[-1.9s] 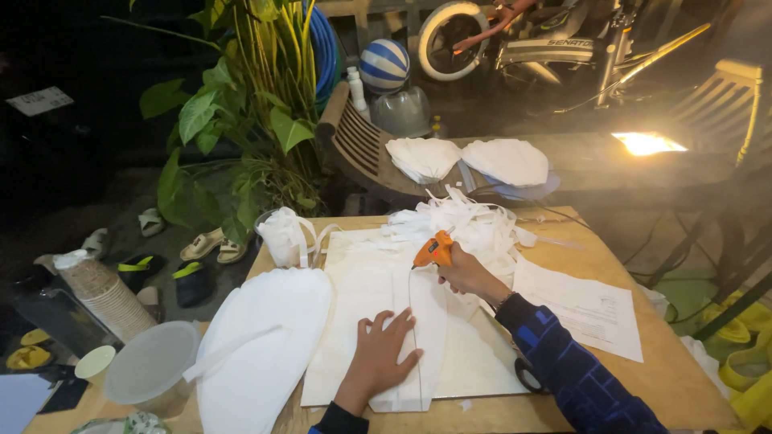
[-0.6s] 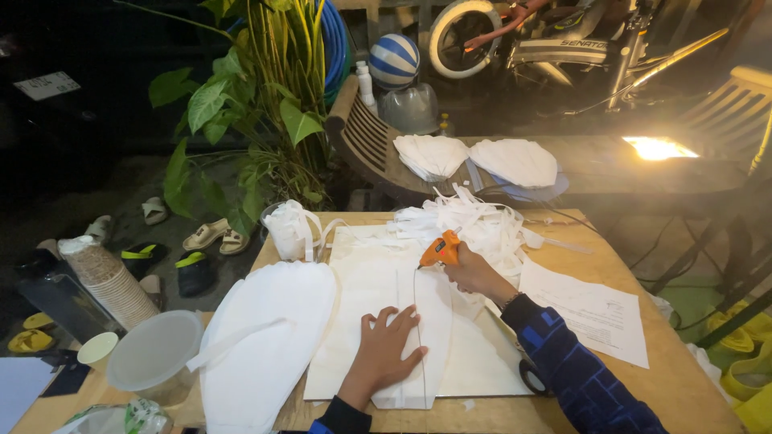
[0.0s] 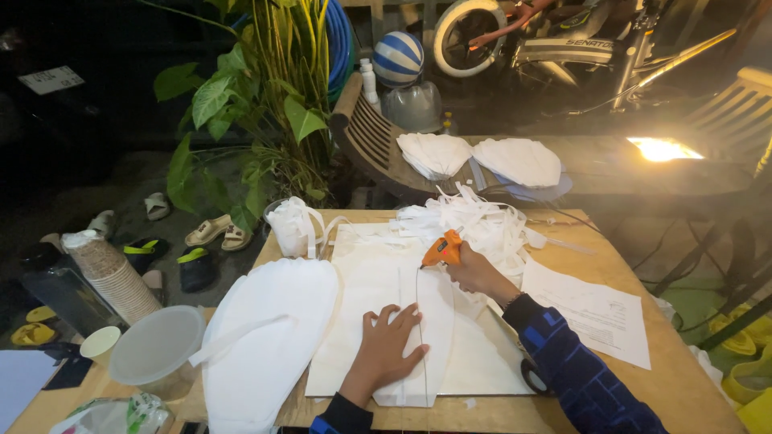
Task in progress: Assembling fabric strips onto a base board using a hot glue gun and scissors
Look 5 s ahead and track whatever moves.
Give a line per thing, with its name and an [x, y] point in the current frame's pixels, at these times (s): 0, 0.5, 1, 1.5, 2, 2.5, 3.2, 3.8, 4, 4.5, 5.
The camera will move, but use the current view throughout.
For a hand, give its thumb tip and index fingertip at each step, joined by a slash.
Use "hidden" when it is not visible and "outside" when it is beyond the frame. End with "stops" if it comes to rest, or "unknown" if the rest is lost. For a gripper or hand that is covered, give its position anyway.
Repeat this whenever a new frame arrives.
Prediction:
orange hot glue gun: [445, 248] [445, 248] [441, 250] [447, 255] [579, 260] [625, 316] [630, 328] stops
narrow white fabric strip: hidden hidden hidden hidden hidden hidden hidden hidden hidden [472, 237] [515, 229]
right hand: [449, 267]/[455, 249] [447, 266]/[455, 249] [442, 267]/[456, 244] [449, 273]/[455, 258] [585, 279]/[546, 243] [628, 330]/[641, 339] [480, 262]/[474, 259] [447, 265]/[454, 267] [453, 252]/[452, 255] [470, 240]/[468, 236] [508, 230]/[504, 208]

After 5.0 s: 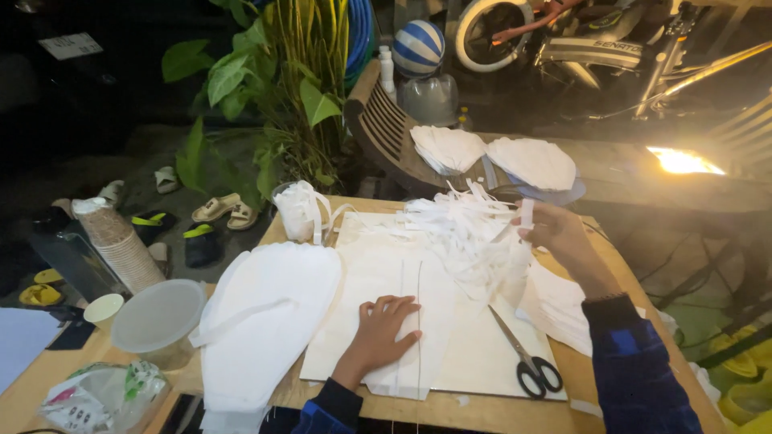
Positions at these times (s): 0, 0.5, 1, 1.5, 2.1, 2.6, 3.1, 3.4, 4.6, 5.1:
black-handled scissors: [523, 356] [523, 356] [523, 356] [523, 356] [523, 356] [523, 356] [523, 356] [523, 356] [546, 376] outside
narrow white fabric strip: [525, 229] [537, 276] [514, 319] [473, 344] [455, 357] [446, 350] [464, 376] outside outside outside
left hand: [418, 332]/[419, 310] [417, 333]/[420, 311] [430, 329]/[431, 311] [472, 377]/[479, 393] [445, 413]/[457, 409] [433, 420]/[432, 422] outside [419, 425]/[420, 390] [466, 425]/[463, 425] [482, 432]/[474, 431]
right hand: [518, 230]/[515, 208] [530, 280]/[534, 232] [506, 335]/[535, 267] [471, 328]/[480, 284] [469, 290]/[477, 279] [470, 279]/[469, 266] [488, 292]/[500, 292] [463, 398]/[480, 390] [556, 404]/[568, 367] outside

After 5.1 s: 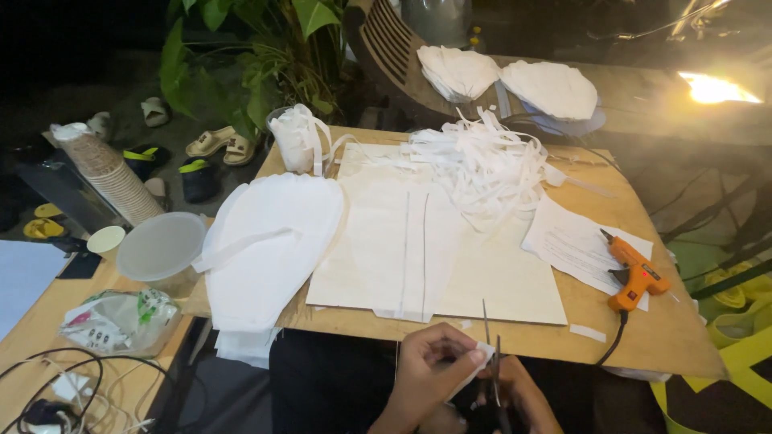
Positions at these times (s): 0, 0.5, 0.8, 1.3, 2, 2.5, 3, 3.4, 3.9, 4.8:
black-handled scissors: [495, 369] [490, 366] [493, 370] [505, 373] [516, 383] [522, 287] [515, 284] [493, 278] stops
narrow white fabric strip: [470, 370] [472, 374] [478, 361] [474, 357] [469, 351] [478, 347] [475, 376] [479, 366] [492, 367] [501, 343]
left hand: [483, 353]/[476, 352] [486, 352]/[481, 352] [486, 350]/[485, 352] [490, 352]/[483, 338] [491, 351]/[481, 329] [457, 349]/[465, 349] [477, 403]/[477, 407] [483, 384]/[483, 389] [462, 414]/[486, 362] [482, 372]/[503, 380]
right hand: [482, 368]/[475, 366] [490, 421]/[471, 378] [494, 426]/[474, 379] [501, 426]/[490, 386] [503, 394]/[509, 414] [530, 311]/[535, 286] [528, 315]/[527, 279] [498, 375]/[508, 388] [499, 371]/[502, 373] [527, 315]/[530, 311]

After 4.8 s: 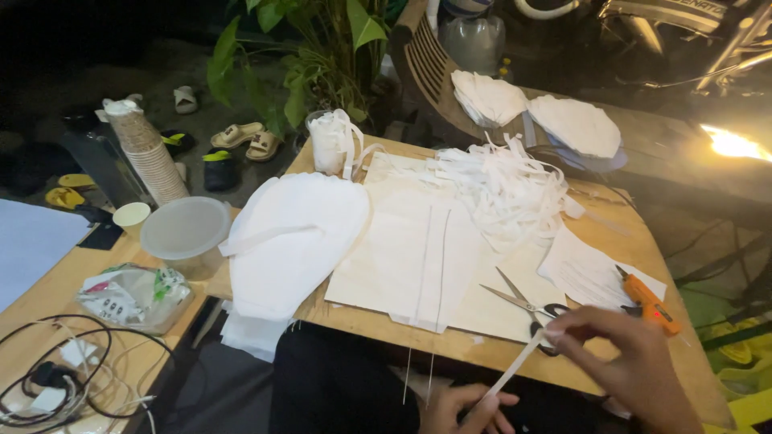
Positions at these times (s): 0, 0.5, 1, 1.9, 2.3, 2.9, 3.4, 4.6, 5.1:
orange hot glue gun: [648, 304] [648, 304] [648, 304] [648, 304] [648, 304] [648, 304] [648, 304] [666, 305] [675, 305]
narrow white fabric strip: [516, 364] [475, 331] [449, 272] [442, 259] [443, 262] [443, 265] [433, 275] stops
left hand: [499, 389]/[517, 400] [427, 296]/[431, 282] [451, 267]/[460, 267] [436, 281]/[428, 268] [439, 283]/[429, 273] [438, 278]/[434, 270] [435, 169]/[444, 147] [449, 231]/[446, 216] [450, 234]/[444, 219]
right hand: [552, 337]/[554, 334] [523, 279]/[521, 276] [474, 206]/[470, 201] [453, 208]/[450, 213] [449, 212]/[462, 209] [456, 199]/[485, 199] [546, 306]/[547, 295] [657, 319]/[673, 335] [669, 322]/[679, 336]

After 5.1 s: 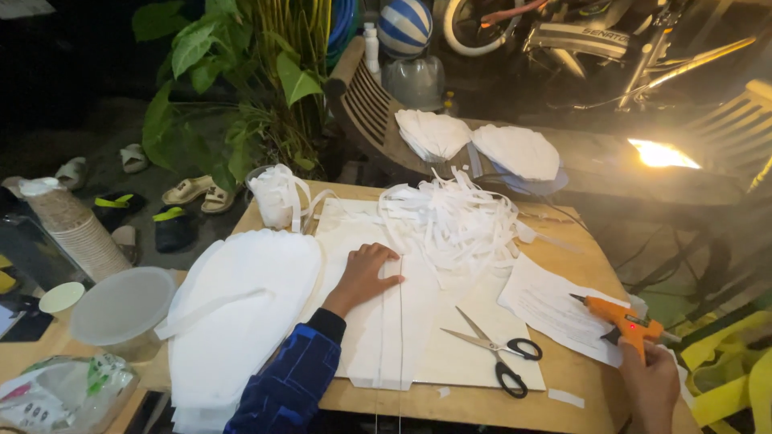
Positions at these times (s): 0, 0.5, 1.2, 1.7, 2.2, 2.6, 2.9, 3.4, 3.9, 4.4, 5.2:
orange hot glue gun: [625, 323] [655, 308] [443, 251] [430, 246] [428, 246] [432, 246] [432, 248] [429, 250] [427, 253] [423, 259] [424, 265]
right hand: [624, 338]/[637, 350] [639, 336]/[639, 312] [450, 273]/[456, 253] [433, 266]/[440, 253] [431, 267]/[440, 253] [435, 269]/[443, 255] [436, 270]/[444, 258] [434, 272]/[442, 259] [431, 276]/[441, 262] [428, 281]/[436, 269] [431, 292]/[437, 276]

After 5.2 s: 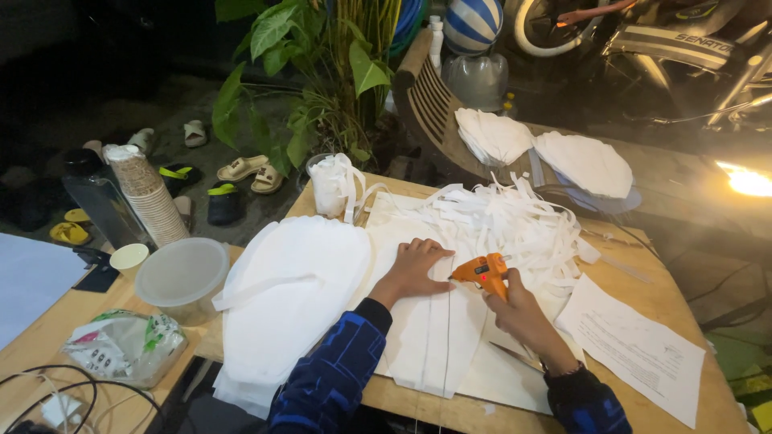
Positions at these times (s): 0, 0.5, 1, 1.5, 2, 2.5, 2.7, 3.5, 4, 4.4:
orange hot glue gun: [485, 271] [489, 272] [486, 273] [489, 273] [486, 276] [489, 278] [488, 279] [491, 287] [493, 292] [493, 297]
left hand: [456, 288]/[452, 255] [455, 296]/[453, 255] [456, 298]/[452, 256] [456, 302]/[452, 256] [456, 302]/[453, 256] [455, 300]/[454, 254] [455, 306]/[454, 253] [454, 312]/[454, 253] stops
right hand: [487, 300]/[494, 284] [490, 299]/[497, 284] [489, 300]/[494, 284] [493, 301]/[497, 284] [491, 302]/[496, 286] [492, 300]/[496, 295] [490, 300]/[497, 297] [492, 309]/[505, 307] [494, 313]/[505, 312] [493, 318]/[503, 314]

